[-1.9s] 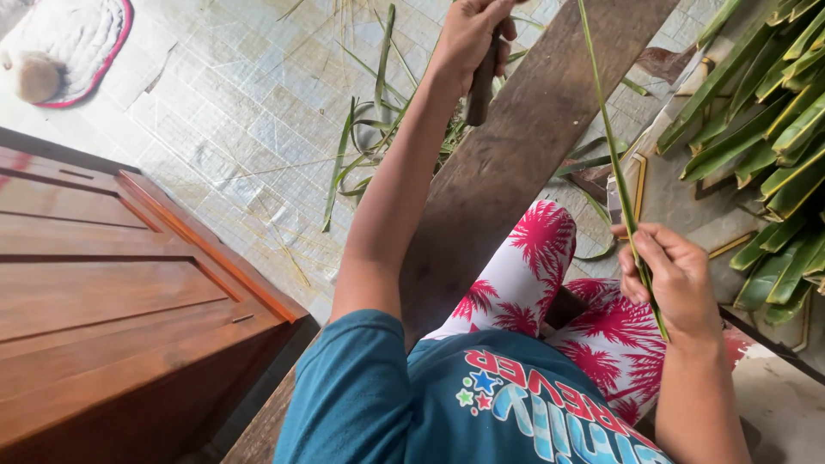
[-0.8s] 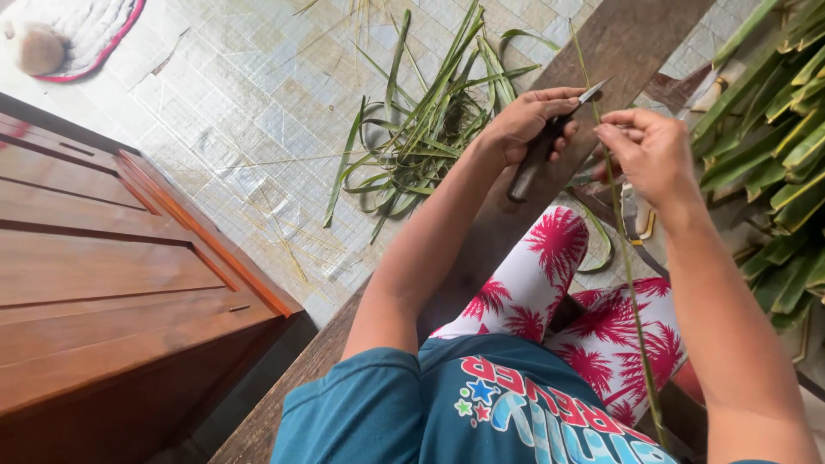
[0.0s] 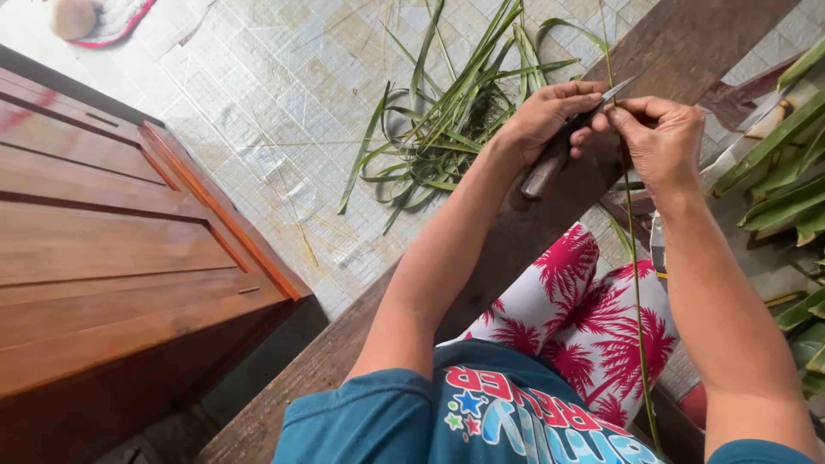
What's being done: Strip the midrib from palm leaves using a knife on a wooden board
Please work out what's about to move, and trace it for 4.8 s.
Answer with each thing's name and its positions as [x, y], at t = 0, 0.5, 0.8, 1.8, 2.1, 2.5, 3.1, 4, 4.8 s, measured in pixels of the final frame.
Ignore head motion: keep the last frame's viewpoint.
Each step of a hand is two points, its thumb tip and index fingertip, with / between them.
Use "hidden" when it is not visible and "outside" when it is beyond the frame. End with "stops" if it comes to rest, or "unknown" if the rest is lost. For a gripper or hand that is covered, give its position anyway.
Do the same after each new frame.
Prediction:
wooden-handled knife: [567, 138] [559, 137] [562, 140] [512, 98] [528, 107] [574, 137] [535, 107] [524, 101] [553, 130]
thin green palm leaf midrib: [629, 213] [635, 201] [637, 203] [631, 202] [634, 208] [636, 219] [621, 228] [625, 213] [638, 215]
left hand: [595, 95]/[607, 88] [595, 93]/[611, 84] [599, 103]/[611, 94] [533, 43]/[545, 30] [553, 51]/[567, 43] [602, 96]/[614, 89] [559, 63]/[568, 57] [555, 50]/[568, 42] [588, 94]/[598, 90]
right hand: [613, 111]/[611, 104] [621, 108]/[619, 97] [624, 109]/[621, 106] [596, 126]/[595, 124] [614, 112]/[615, 104] [628, 105]/[625, 100] [602, 117]/[599, 105] [604, 116]/[607, 105] [616, 109]/[616, 101]

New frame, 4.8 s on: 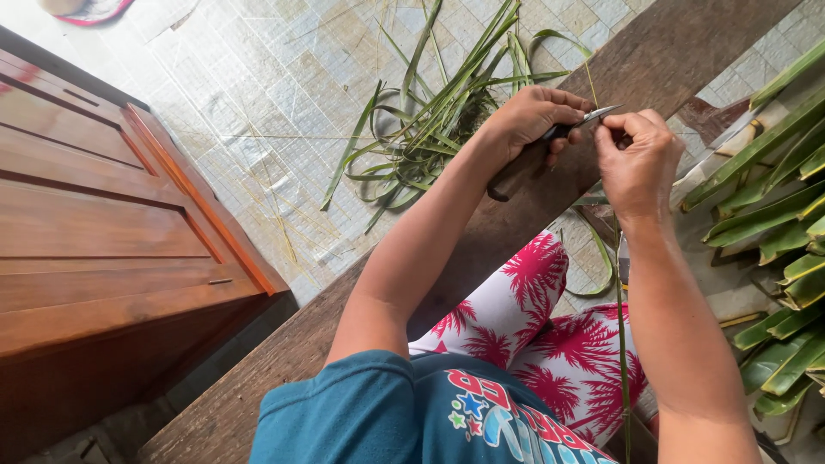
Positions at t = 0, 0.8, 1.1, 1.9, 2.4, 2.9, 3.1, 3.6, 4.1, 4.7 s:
wooden-handled knife: [544, 144] [488, 98] [543, 143] [527, 128] [477, 92] [539, 143] [539, 142] [507, 115] [522, 125] [530, 130]
thin green palm leaf midrib: [619, 235] [621, 213] [616, 213] [612, 207] [613, 211] [614, 209] [614, 209] [610, 211] [607, 202] [605, 200]
left hand: [580, 112]/[589, 110] [510, 40]/[522, 33] [576, 110]/[590, 105] [561, 96]/[571, 90] [499, 36]/[512, 30] [575, 115]/[588, 107] [574, 113]/[586, 105] [541, 71]/[554, 66] [559, 88]/[575, 78] [566, 102]/[581, 91]
right hand: [605, 129]/[605, 122] [596, 140]/[600, 134] [592, 131]/[603, 122] [591, 135]/[594, 129] [585, 140]/[588, 137] [598, 131]/[602, 125] [599, 132]/[602, 124] [586, 137]/[590, 134] [594, 127]/[598, 121] [595, 127]/[594, 126]

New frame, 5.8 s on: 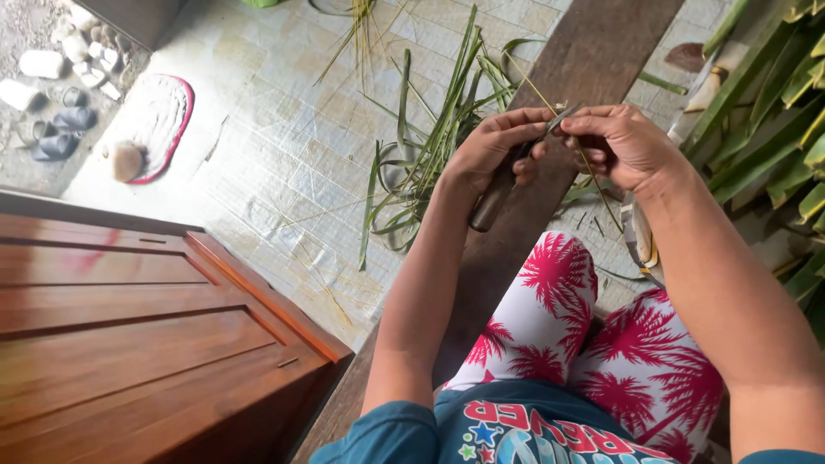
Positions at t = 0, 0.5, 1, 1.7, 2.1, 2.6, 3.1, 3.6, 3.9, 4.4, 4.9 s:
wooden-handled knife: [516, 162] [495, 140] [470, 125] [478, 118] [516, 147] [500, 138] [441, 113] [513, 147] [491, 137] [470, 123] [519, 148]
thin green palm leaf midrib: [593, 177] [601, 168] [616, 174] [604, 174] [601, 168] [596, 170] [594, 175] [598, 166] [597, 172] [599, 175] [604, 165]
left hand: [539, 126]/[550, 116] [511, 95]/[521, 85] [484, 70]/[497, 56] [492, 69]/[503, 52] [541, 111]/[553, 98] [525, 100]/[535, 93] [446, 63]/[452, 48] [537, 111]/[549, 101] [514, 93]/[526, 86] [483, 73]/[488, 56] [543, 109]/[555, 99]
right hand: [571, 123]/[567, 125] [575, 122]/[574, 130] [588, 121]/[588, 128] [572, 134]/[570, 131] [573, 127]/[574, 120] [566, 134]/[564, 129] [563, 144]/[561, 143] [573, 128]/[573, 129] [566, 139]/[566, 135] [569, 136]/[569, 132] [581, 123]/[582, 121]

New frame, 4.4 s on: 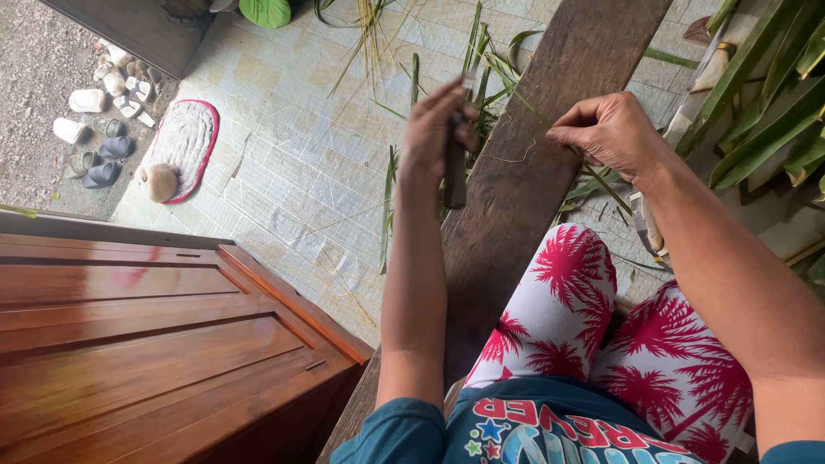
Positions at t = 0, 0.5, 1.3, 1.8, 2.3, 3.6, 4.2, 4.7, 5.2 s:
wooden-handled knife: [455, 139] [507, 156] [494, 153] [429, 133] [494, 154] [486, 152] [430, 132] [493, 153] [445, 133]
left hand: [457, 91]/[462, 73] [522, 115]/[533, 102] [507, 110]/[512, 104] [425, 87]/[428, 81] [512, 113]/[522, 104] [503, 109]/[514, 96] [421, 84]/[429, 67] [509, 109]/[520, 102] [437, 83]/[445, 67]
right hand: [553, 137]/[553, 132] [562, 121]/[563, 119] [548, 132]/[550, 130] [547, 143]/[547, 138] [552, 131]/[555, 125] [547, 129]/[545, 126] [549, 139]/[547, 136] [550, 128]/[547, 129] [548, 142]/[544, 143]

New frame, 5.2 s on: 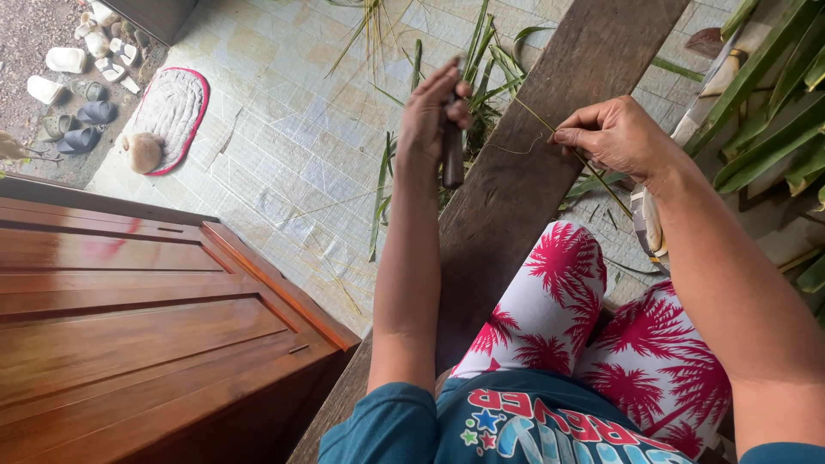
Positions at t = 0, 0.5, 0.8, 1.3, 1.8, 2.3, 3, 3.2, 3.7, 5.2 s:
wooden-handled knife: [452, 124] [501, 149] [489, 145] [434, 126] [488, 140] [512, 155] [508, 151] [505, 151] [460, 126] [507, 149]
left hand: [448, 71]/[457, 55] [523, 111]/[531, 100] [509, 102]/[516, 92] [427, 72]/[435, 57] [503, 92]/[512, 85] [537, 117]/[547, 107] [531, 117]/[539, 108] [529, 116]/[537, 108] [452, 80]/[456, 68] [528, 104]/[541, 93]
right hand: [557, 139]/[553, 141] [563, 124]/[561, 130] [556, 129]/[556, 136] [555, 136]/[549, 139] [556, 128]/[551, 124] [565, 117]/[563, 116] [558, 121]/[561, 125] [557, 121]/[560, 127] [548, 141]/[545, 142] [571, 116]/[572, 113]

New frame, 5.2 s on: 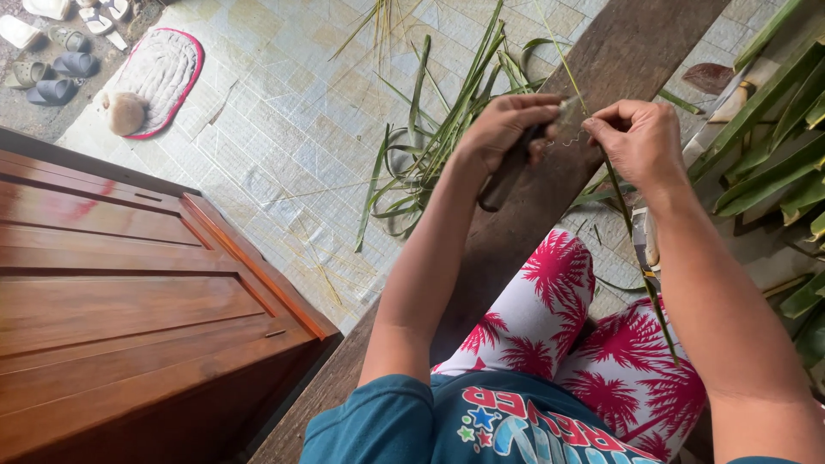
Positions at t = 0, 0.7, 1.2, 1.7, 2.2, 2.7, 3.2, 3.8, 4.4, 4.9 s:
wooden-handled knife: [521, 150] [525, 153] [494, 137] [521, 149] [511, 145] [484, 127] [513, 147] [476, 118] [507, 142] [495, 133]
left hand: [549, 107]/[561, 97] [552, 114]/[561, 109] [515, 91]/[519, 82] [546, 112]/[554, 101] [535, 108]/[543, 99] [493, 77]/[500, 62] [539, 110]/[551, 101] [475, 66]/[483, 50] [533, 99]/[547, 85] [512, 81]/[524, 66]
right hand: [590, 124]/[590, 121] [580, 128]/[578, 125] [567, 136]/[565, 135] [578, 122]/[581, 122] [574, 128]/[576, 128] [574, 129]/[572, 124] [573, 127]/[572, 124] [570, 131]/[566, 128] [574, 125]/[567, 129] [575, 125]/[568, 127]

